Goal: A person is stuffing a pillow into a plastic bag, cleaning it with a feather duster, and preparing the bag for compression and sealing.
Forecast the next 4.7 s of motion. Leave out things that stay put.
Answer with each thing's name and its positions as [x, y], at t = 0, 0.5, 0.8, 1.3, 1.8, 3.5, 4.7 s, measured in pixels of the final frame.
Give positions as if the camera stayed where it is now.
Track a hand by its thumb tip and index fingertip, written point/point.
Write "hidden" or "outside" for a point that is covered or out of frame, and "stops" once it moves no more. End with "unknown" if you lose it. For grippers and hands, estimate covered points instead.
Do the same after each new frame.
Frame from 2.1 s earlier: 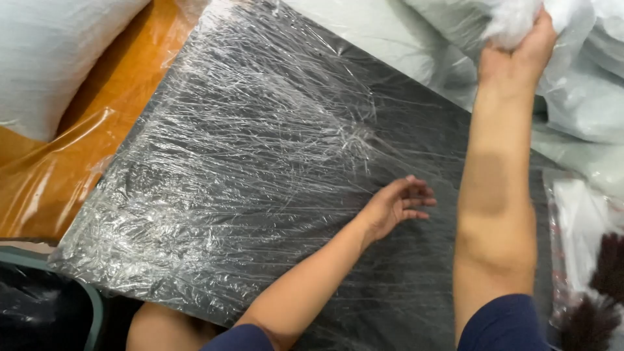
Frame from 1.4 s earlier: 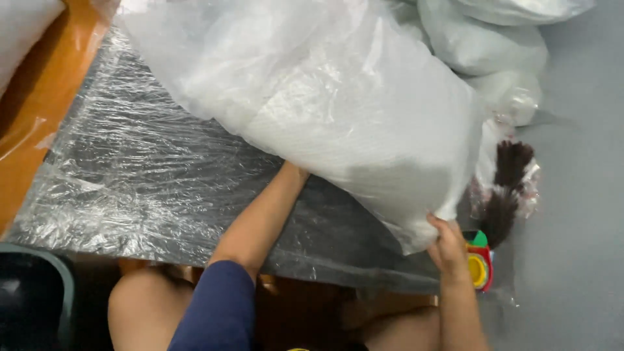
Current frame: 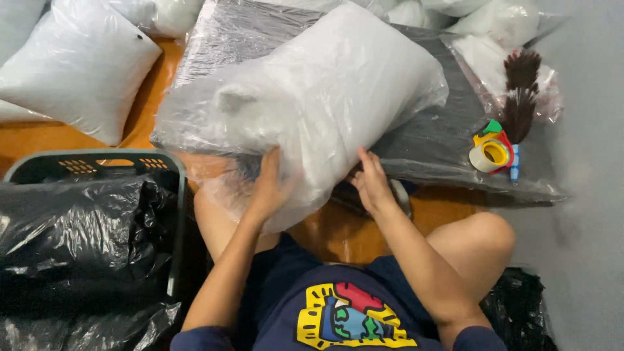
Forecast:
white pillow in clear plastic bag: [327, 102] [324, 104] [318, 100] [317, 111] [321, 113] [319, 114] [320, 104]
left hand: [302, 173]/[279, 148] [311, 170]/[297, 153] [284, 140]/[265, 148] [266, 182]/[258, 176] [255, 181]/[250, 177] [306, 229]/[302, 208] [355, 176]/[333, 130]
right hand: [362, 142]/[368, 146] [411, 160]/[414, 152] [325, 178]/[342, 140] [358, 183]/[348, 173] [384, 171]/[383, 164] [320, 208]/[330, 184] [326, 220]/[326, 207]

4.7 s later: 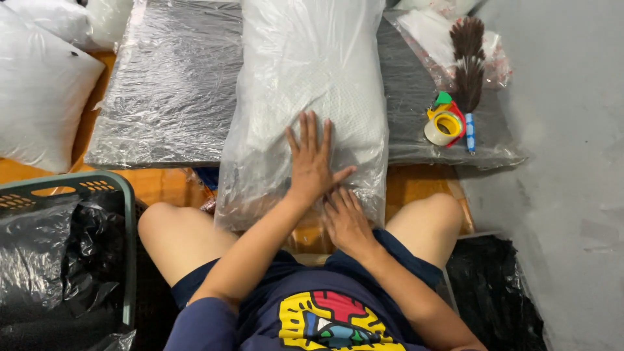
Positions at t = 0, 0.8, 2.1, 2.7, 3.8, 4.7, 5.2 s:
white pillow in clear plastic bag: [312, 88] [314, 81] [315, 89] [307, 77] stops
brown feather duster with blue handle: [469, 68] [466, 72] [274, 67] [381, 32] [237, 104] [287, 55] [361, 11]
left hand: [354, 168]/[326, 118] [340, 169]/[323, 140] [341, 177]/[328, 149] [339, 175]/[310, 134] [285, 161]/[253, 146] [277, 155]/[252, 144] [273, 156]/[256, 147]
right hand: [324, 218]/[324, 203] [471, 141]/[484, 139] [355, 70]/[355, 62] [404, 104]/[408, 101] [317, 88]/[307, 85] [361, 49]/[372, 42] [396, 60]/[405, 58]

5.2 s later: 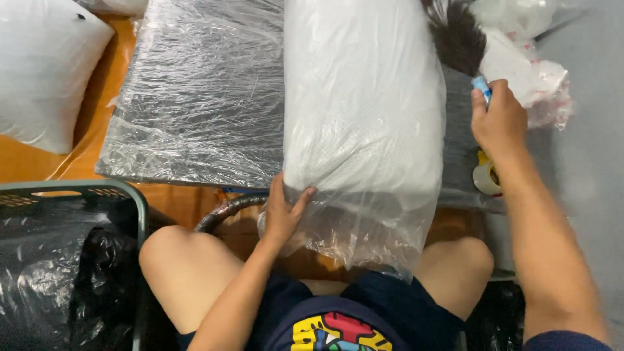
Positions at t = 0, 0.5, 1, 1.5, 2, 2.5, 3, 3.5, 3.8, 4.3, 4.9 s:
white pillow in clear plastic bag: [363, 102] [369, 114] [391, 111] [378, 103] [376, 96] [375, 97] [374, 92] [376, 98] [376, 97] [381, 97] [344, 92]
brown feather duster with blue handle: [450, 24] [369, 214] [455, 97] [431, 59] [492, 16] [425, 5] [359, 105] [364, 199] [474, 91] [478, 108] [478, 108]
left hand: [314, 191]/[292, 171] [284, 190]/[282, 171] [333, 173]/[303, 138] [352, 182]/[311, 144] [350, 183]/[308, 150] [350, 183]/[310, 153] [348, 186]/[308, 148] [318, 196]/[282, 164] [320, 192]/[283, 164] [350, 174]/[299, 156] [311, 188]/[316, 154]
right hand: [478, 96]/[489, 95] [447, 239]/[455, 231] [452, 200]/[453, 188] [463, 139]/[462, 124] [479, 95]/[490, 74] [449, 72]/[454, 50] [443, 167]/[438, 146] [442, 231]/[438, 212] [459, 174]/[479, 158] [423, 163]/[423, 174] [309, 193]/[308, 150]

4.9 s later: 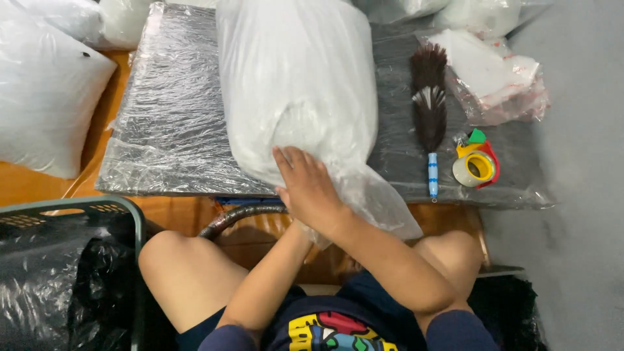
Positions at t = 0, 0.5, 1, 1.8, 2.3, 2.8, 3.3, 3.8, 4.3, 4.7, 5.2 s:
white pillow in clear plastic bag: [297, 93] [298, 97] [307, 101] [305, 102] [303, 103] [307, 102] [303, 104] [309, 106] [304, 107] [306, 113] [289, 110]
brown feather duster with blue handle: [429, 102] [429, 102] [429, 102] [429, 102] [432, 104] [329, 127] [382, 33] [260, 107] [353, 1] [280, 106] [305, 181]
left hand: [282, 185]/[288, 156] [230, 181]/[228, 179] [285, 198]/[230, 171] [324, 210]/[277, 182] [319, 208]/[282, 186] [321, 209]/[285, 187] [320, 208]/[284, 187] [322, 207]/[285, 188] [323, 205]/[281, 190] [325, 221]/[282, 190] [179, 181]/[182, 173]
right hand: [279, 189]/[272, 148] [339, 162]/[390, 121] [335, 200]/[369, 180] [341, 233]/[337, 215] [436, 159]/[445, 156] [409, 158]/[406, 143] [428, 105]/[434, 89] [355, 84]/[353, 72] [367, 23]/[373, 9] [374, 163]/[369, 142] [391, 223]/[386, 207]

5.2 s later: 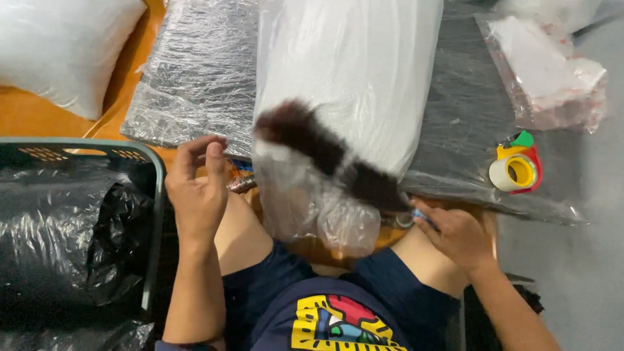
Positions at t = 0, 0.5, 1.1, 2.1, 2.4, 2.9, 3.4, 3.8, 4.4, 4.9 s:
white pillow in clear plastic bag: [346, 88] [355, 78] [348, 71] [338, 72] [341, 76] [339, 89] [339, 89] [339, 89] [339, 80] [339, 80]
brown feather duster with blue handle: [343, 166] [372, 154] [276, 107] [430, 8] [422, 31] [325, 182] [341, 191] [457, 115] [567, 118] [567, 118]
left hand: [218, 148]/[222, 141] [300, 125]/[259, 108] [318, 155]/[262, 135] [311, 152]/[259, 132] [304, 156]/[258, 134] [238, 158]/[228, 138] [178, 155]/[206, 143] [218, 140]/[227, 130] [285, 135]/[253, 124] [284, 148]/[249, 142]
right hand: [419, 220]/[417, 203] [452, 206]/[453, 190] [382, 124]/[374, 106] [468, 88]/[471, 88] [451, 131]/[452, 132] [419, 207]/[426, 199] [430, 227]/[436, 217] [491, 225]/[500, 218] [454, 167]/[461, 153] [340, 180]/[376, 165]

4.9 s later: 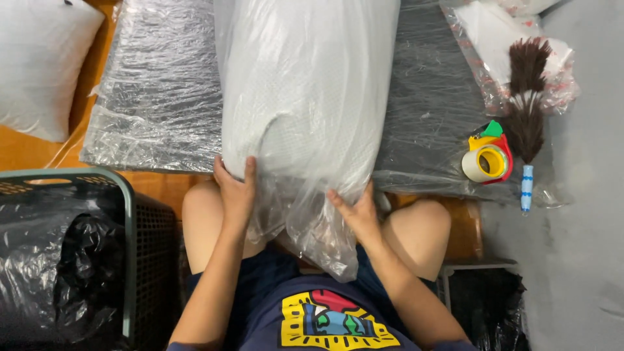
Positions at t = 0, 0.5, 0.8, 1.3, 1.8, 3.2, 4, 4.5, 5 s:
white pillow in clear plastic bag: [307, 88] [307, 94] [305, 94] [307, 95] [307, 97] [302, 101] stops
red, yellow and green tape dispenser: [487, 156] [487, 156] [487, 156] [487, 156] [487, 156] [511, 166] [528, 166] [534, 165] [552, 151]
left hand: [258, 160]/[223, 157] [317, 213]/[255, 190] [323, 216]/[267, 190] [291, 211]/[266, 186] [289, 209]/[270, 187] [294, 213]/[270, 195] stops
right hand: [316, 188]/[353, 168] [305, 207]/[318, 199] [287, 233]/[300, 212] [522, 172]/[532, 166] [524, 171]/[533, 168] [533, 177]/[535, 193] [543, 184]/[539, 179] [552, 178]/[549, 166] [564, 178]/[590, 153]

